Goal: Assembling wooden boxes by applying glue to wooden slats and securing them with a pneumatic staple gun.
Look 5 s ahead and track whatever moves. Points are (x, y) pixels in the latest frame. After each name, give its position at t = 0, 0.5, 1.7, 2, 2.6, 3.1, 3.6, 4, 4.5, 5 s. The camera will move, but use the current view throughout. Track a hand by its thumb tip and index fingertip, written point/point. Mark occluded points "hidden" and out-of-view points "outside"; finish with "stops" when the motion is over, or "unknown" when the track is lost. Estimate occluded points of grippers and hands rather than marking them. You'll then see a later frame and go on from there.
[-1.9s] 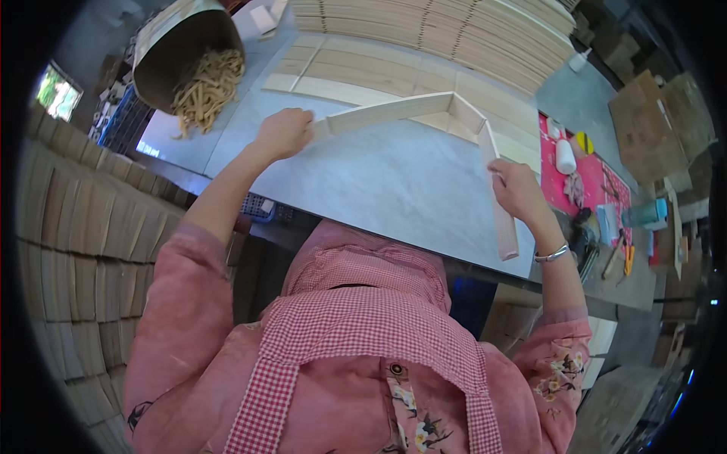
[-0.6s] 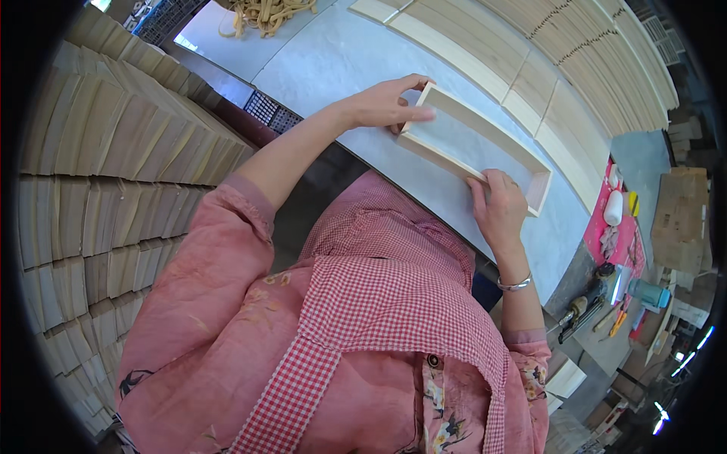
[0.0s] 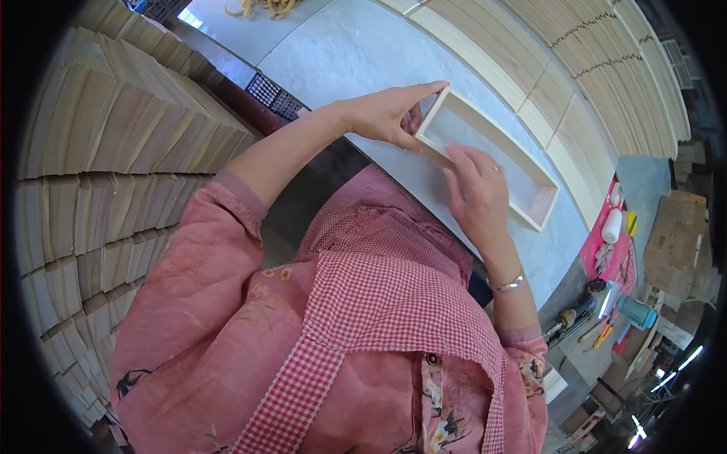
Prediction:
folding wooden box frame: (488, 155) (490, 154) (482, 149) (479, 156) (490, 162) (494, 160) (491, 164) (490, 167) (487, 166) (493, 169)
tan rubber band: hidden hidden (497, 63) (445, 84) (438, 111) (464, 145) (466, 186) stops
left hand: (414, 151)/(444, 88) (421, 155)/(448, 99) (411, 156)/(441, 98) (409, 156)/(431, 79) (409, 146)/(443, 86) (410, 149)/(440, 89) (396, 146)/(429, 86) (402, 140)/(428, 96) (400, 127)/(406, 127) (400, 129)/(406, 124)
right hand: (453, 175)/(454, 152) (436, 168)/(423, 145) (496, 64)/(496, 65) (464, 99)/(469, 103) (446, 128)/(456, 130) (431, 191)/(434, 190) (542, 224)/(554, 200) (537, 224)/(545, 203) (536, 224)/(544, 203) (539, 227)/(549, 210)

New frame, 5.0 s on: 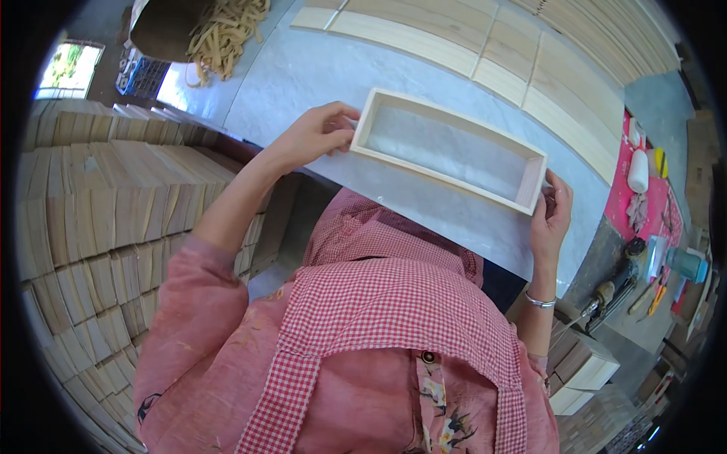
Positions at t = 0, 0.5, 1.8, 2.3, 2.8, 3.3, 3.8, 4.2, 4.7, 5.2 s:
folding wooden box frame: (450, 149) (455, 133) (451, 146) stops
tan rubber band: (438, 178) (460, 112) hidden hidden hidden hidden hidden (442, 170) stops
white glue bottle with red nozzle: (638, 171) (638, 171) (634, 183) (454, 170) (443, 164) (443, 133) (464, 127) (511, 158) (563, 200) (577, 221)
left hand: (348, 140)/(356, 132) (340, 128)/(350, 105) (366, 155)/(356, 130) (377, 155)/(367, 125) (379, 158)/(370, 127) (380, 161)/(371, 129) unknown
right hand: (540, 194)/(547, 170) (554, 191)/(544, 174) (637, 191)/(636, 185) (447, 186)/(483, 151) (431, 182)/(470, 139) (428, 150)/(467, 111) (449, 140)/(491, 109) (497, 166)/(540, 146) (550, 204)/(589, 198) (566, 226)/(601, 224)

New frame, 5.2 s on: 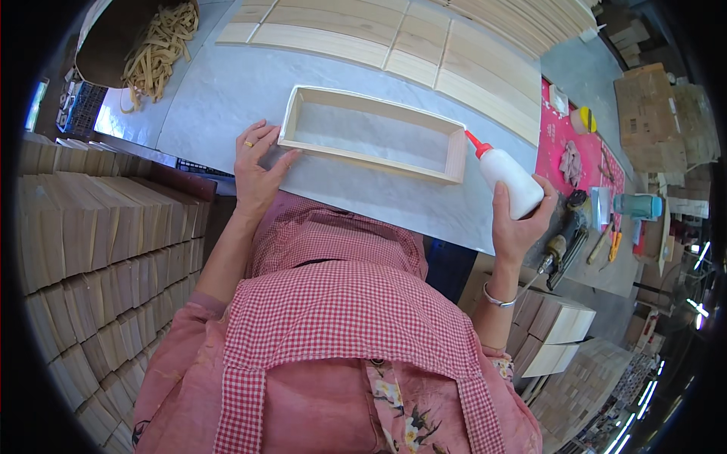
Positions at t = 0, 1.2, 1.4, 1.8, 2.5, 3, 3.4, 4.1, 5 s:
white glue bottle with red nozzle: (509, 182) (360, 171) (383, 180) (442, 206) (505, 234) (570, 158) (561, 138) stops
thin rectangular wooden panel: hidden hidden hidden hidden (563, 360) (563, 360) (563, 360) (543, 356) (394, 153)
left hand: (295, 154)/(283, 127) (300, 154)/(292, 127) (300, 152)/(291, 125) (297, 152)/(289, 126) (294, 151)/(284, 124) (275, 155)/(269, 131) (255, 139)/(246, 116) (264, 139)/(257, 117) (257, 108)/(281, 95)
right hand: (498, 187)/(534, 178) (345, 188)/(380, 152) (364, 196)/(405, 163) (427, 218)/(470, 196) (496, 239)/(526, 234) (563, 158)/(577, 173) (569, 154)/(573, 163) (562, 343)/(555, 357) (360, 188)/(373, 141)

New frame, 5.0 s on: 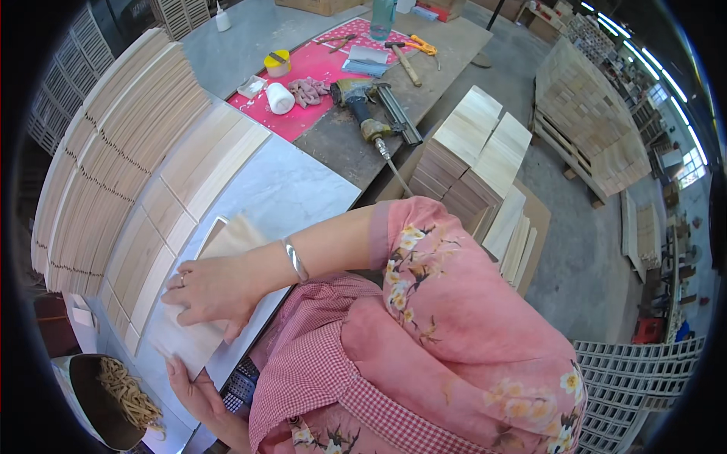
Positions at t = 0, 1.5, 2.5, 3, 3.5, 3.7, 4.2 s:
thin rectangular wooden panel: (210, 295) (196, 305) (201, 300) (207, 286) stops
left hand: (171, 363)/(171, 343) (206, 355)/(198, 353) (206, 358)/(200, 358) (205, 361)/(200, 362) (206, 372)/(200, 371) (197, 365)/(188, 361) (250, 273)/(222, 258)
right hand: (232, 326)/(198, 308) (243, 256)/(203, 246) (238, 258)/(202, 250) (269, 236)/(266, 233) (263, 240)/(263, 239) (259, 231)/(257, 230) (233, 233)/(230, 227)

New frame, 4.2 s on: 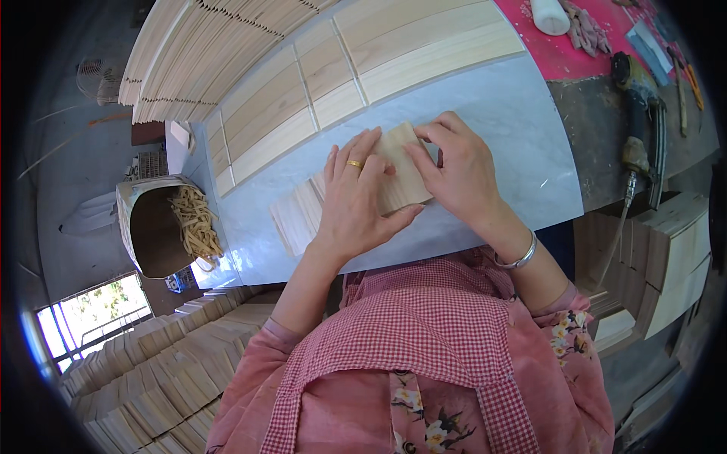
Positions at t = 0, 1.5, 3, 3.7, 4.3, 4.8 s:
thin rectangular wooden panel: (350, 191) (352, 190) (355, 195) (362, 194) stops
yellow and black pneumatic staple gun: (640, 104) (640, 104) (640, 104) (616, 126) (530, 201) (518, 196)
left hand: (412, 207)/(389, 173) (418, 208)/(396, 181) (424, 201)/(398, 179) (435, 181)/(411, 150) stops
right hand: (419, 147)/(420, 137) (418, 149)/(413, 139) (606, 117)/(628, 85) (597, 172)/(611, 162) (513, 256)/(532, 238) (496, 243)/(516, 238)

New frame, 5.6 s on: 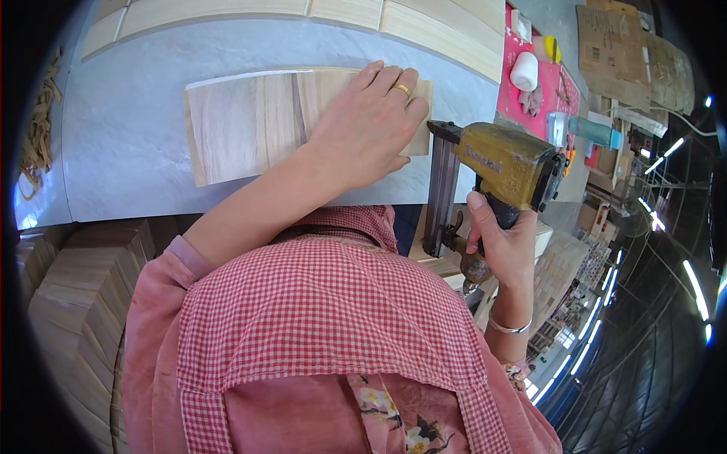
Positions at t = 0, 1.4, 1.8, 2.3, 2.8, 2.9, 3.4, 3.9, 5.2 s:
folding wooden box frame: (307, 125) (307, 125) (307, 125) (357, 112) (359, 112) (359, 112) (366, 113) (344, 111) (331, 110)
thin rectangular wooden panel: (307, 123) (305, 124) (306, 116) (355, 114) (357, 113) (357, 113) (367, 117) (352, 115) (326, 99)
yellow and black pneumatic staple gun: (500, 170) (512, 99) (524, 160) (496, 183) (491, 179) (491, 182) (495, 182) (413, 195) (393, 147)
left hand: (399, 145)/(407, 106) (402, 156)/(407, 105) (223, 172)/(218, 66) (294, 141)/(296, 68) (299, 141)/(301, 67) (298, 141)/(303, 65) (297, 153)/(303, 64) (293, 151)/(295, 67) (278, 152)/(255, 88)
right hand: (471, 196)/(478, 194) (494, 137)/(504, 139) (501, 188)/(506, 187) (476, 215)/(483, 207) (464, 209)/(471, 202) (464, 209)/(470, 204) (461, 212)/(470, 206) (383, 247)/(405, 207) (366, 197)/(395, 182)

